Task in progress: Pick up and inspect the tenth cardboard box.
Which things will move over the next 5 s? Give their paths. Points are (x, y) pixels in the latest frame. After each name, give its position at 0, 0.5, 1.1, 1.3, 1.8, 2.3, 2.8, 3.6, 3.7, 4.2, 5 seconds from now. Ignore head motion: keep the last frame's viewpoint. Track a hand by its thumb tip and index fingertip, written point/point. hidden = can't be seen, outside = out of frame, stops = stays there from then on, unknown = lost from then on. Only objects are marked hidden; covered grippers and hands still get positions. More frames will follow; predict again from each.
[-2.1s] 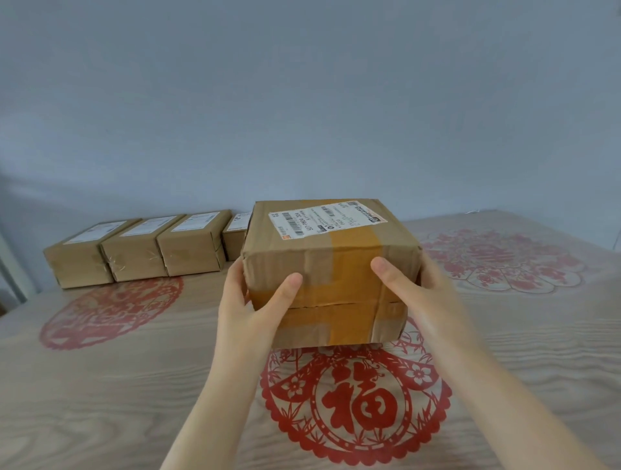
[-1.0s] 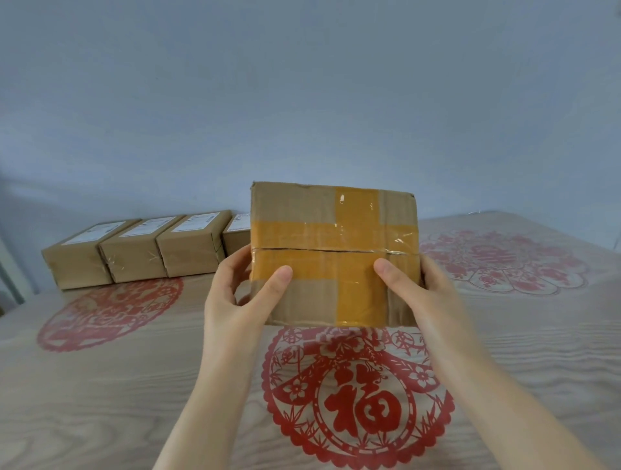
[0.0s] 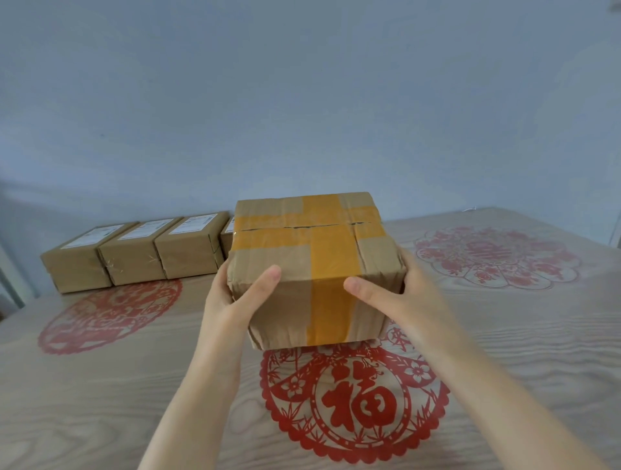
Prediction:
cardboard box with orange tape: (315, 266) (324, 284) (317, 269) (326, 264) (321, 250) (322, 260) (323, 277) (321, 267) (322, 267) (313, 250) (324, 271)
left hand: (278, 275)/(262, 246) (281, 271)/(255, 244) (281, 271)/(243, 253) (287, 274)/(255, 253) (282, 269)/(247, 238) (289, 270)/(275, 253) (283, 266)/(250, 247) (278, 268)/(269, 255) (278, 269)/(270, 257) (268, 266)/(243, 252) (291, 271)/(270, 250)
right hand: (346, 282)/(366, 233) (359, 271)/(371, 242) (340, 285)/(375, 229) (348, 274)/(375, 239) (352, 277)/(373, 236) (357, 269)/(370, 242) (357, 265)/(385, 237) (360, 263)/(382, 235) (361, 265)/(382, 237) (341, 288)/(385, 226) (363, 272)/(372, 249)

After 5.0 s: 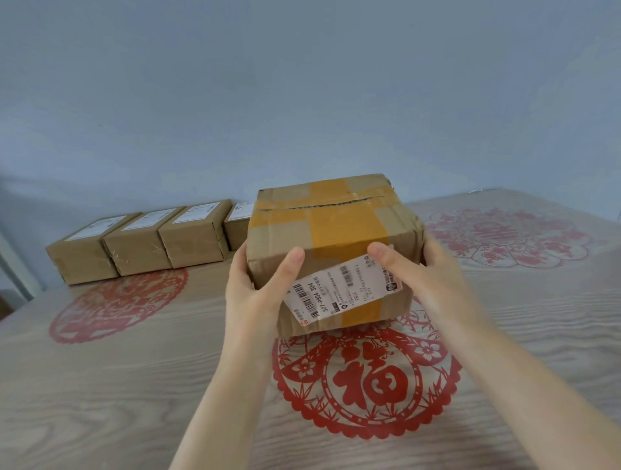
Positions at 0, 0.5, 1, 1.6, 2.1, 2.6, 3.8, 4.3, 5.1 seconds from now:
cardboard box with orange tape: (333, 252) (329, 266) (332, 253) (326, 246) (308, 248) (306, 217) (330, 239) (322, 244) (322, 234)
left hand: (299, 253)/(277, 233) (291, 250)/(265, 234) (292, 259)/(276, 241) (290, 245)/(251, 237) (283, 242)/(203, 215) (319, 262)/(261, 214) (318, 258)/(282, 228) (319, 241)/(278, 230) (313, 255)/(281, 226)
right hand: (373, 252)/(381, 229) (365, 255)/(375, 233) (372, 249)/(383, 216) (360, 262)/(394, 210) (342, 278)/(379, 234) (345, 264)/(376, 252) (358, 251)/(383, 225) (348, 262)/(373, 221) (345, 263)/(363, 221)

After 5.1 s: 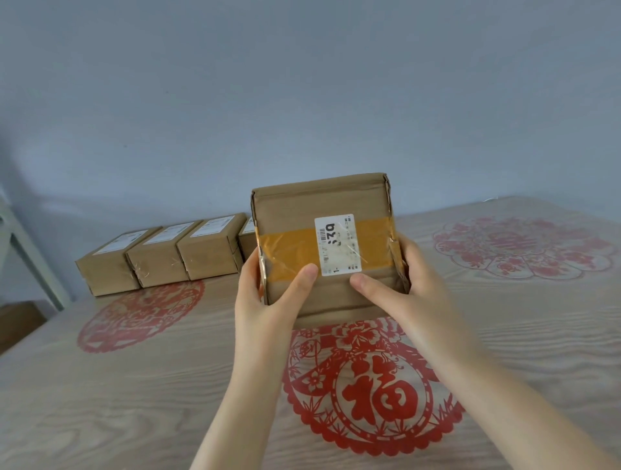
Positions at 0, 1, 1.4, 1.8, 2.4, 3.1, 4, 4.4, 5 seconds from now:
cardboard box with orange tape: (328, 250) (333, 240) (336, 254) (336, 270) (344, 273) (343, 255) (333, 241) (336, 246) (330, 265)
left hand: (319, 271)/(289, 242) (320, 279)/(285, 229) (338, 258)/(293, 232) (322, 272)/(294, 237) (331, 266)/(277, 235) (314, 268)/(301, 252) (318, 274)/(299, 249) (329, 280)/(295, 240) (314, 285)/(301, 267)
right hand: (350, 278)/(367, 237) (355, 290)/(368, 219) (373, 273)/(377, 212) (368, 267)/(381, 211) (371, 268)/(376, 227) (371, 265)/(375, 218) (362, 273)/(370, 232) (362, 278)/(374, 228) (363, 274)/(376, 233)

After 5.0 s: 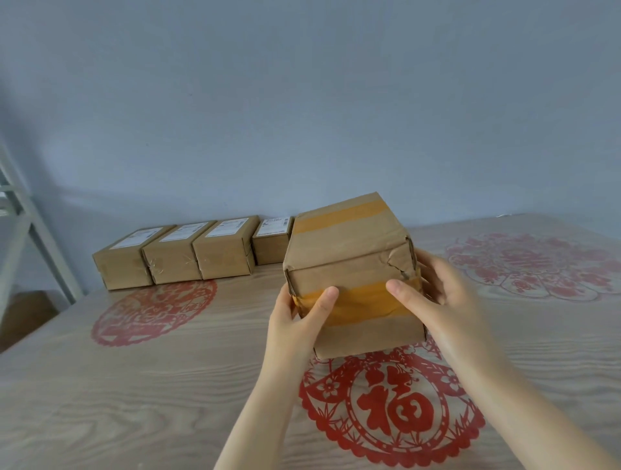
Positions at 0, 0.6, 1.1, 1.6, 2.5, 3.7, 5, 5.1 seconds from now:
cardboard box with orange tape: (352, 273) (361, 274) (362, 259) (354, 257) (348, 260) (351, 241) (366, 288) (367, 284)
left hand: (337, 293)/(321, 274) (344, 295)/(327, 273) (331, 282)/(310, 251) (327, 273)/(289, 243) (330, 272)/(263, 239) (369, 289)/(291, 226) (351, 287)/(306, 242) (355, 291)/(316, 240)
right hand: (387, 284)/(399, 244) (395, 276)/(410, 245) (400, 274)/(423, 228) (384, 298)/(415, 233) (366, 303)/(415, 254) (376, 294)/(404, 228) (386, 275)/(420, 237) (390, 277)/(416, 232)

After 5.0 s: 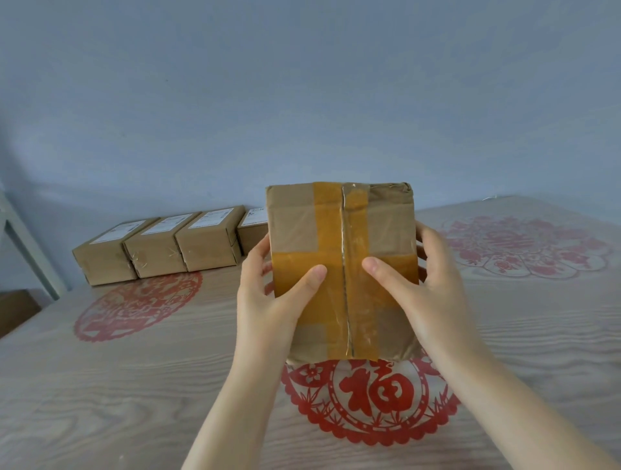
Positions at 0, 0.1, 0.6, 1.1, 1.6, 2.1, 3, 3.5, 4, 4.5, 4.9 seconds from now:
cardboard box with orange tape: (343, 271) (344, 268) (349, 251) (335, 238) (329, 240) (339, 250) (349, 249) (330, 237) (342, 234) (336, 258) (340, 265)
left hand: (326, 271)/(283, 228) (331, 275)/(293, 226) (331, 273)/(278, 231) (329, 273)/(281, 235) (322, 272)/(278, 236) (331, 273)/(281, 227) (335, 282)/(295, 241) (310, 258)/(272, 237) (340, 270)/(291, 232) (341, 266)/(293, 240) (329, 277)/(295, 236)
right hand: (363, 257)/(396, 219) (365, 259)/(392, 213) (362, 267)/(388, 223) (345, 286)/(382, 220) (342, 288)/(377, 221) (348, 277)/(385, 224) (376, 252)/(400, 201) (351, 273)/(390, 207) (356, 276)/(400, 199) (361, 263)/(391, 207) (354, 269)/(394, 201)

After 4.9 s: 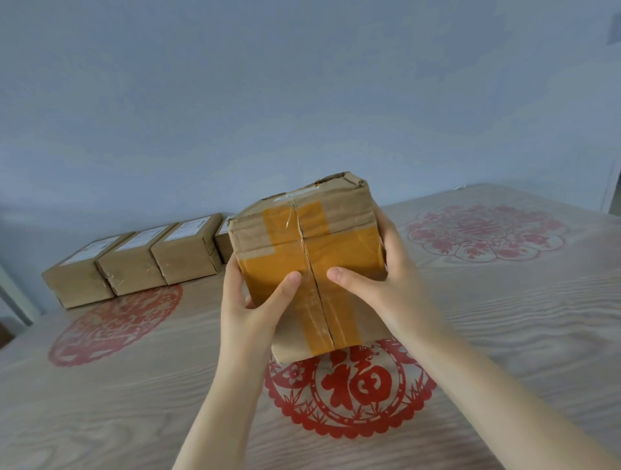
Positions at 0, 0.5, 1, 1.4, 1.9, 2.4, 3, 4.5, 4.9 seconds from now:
cardboard box with orange tape: (310, 266) (312, 260) (304, 244) (313, 232) (308, 227) (311, 234) (291, 144) outside outside
left hand: (300, 279)/(266, 241) (300, 282)/(266, 252) (294, 270)/(251, 240) (303, 272)/(263, 238) (275, 259)/(266, 226) (289, 263)/(236, 234) (244, 162)/(239, 167) outside/(471, 48) outside
right hand: (324, 269)/(358, 200) (324, 275)/(343, 232) (318, 281)/(344, 231) (331, 271)/(344, 239) (360, 254)/(350, 245) (369, 242)/(379, 216) (350, 106)/(331, 182) outside/(594, 57) outside

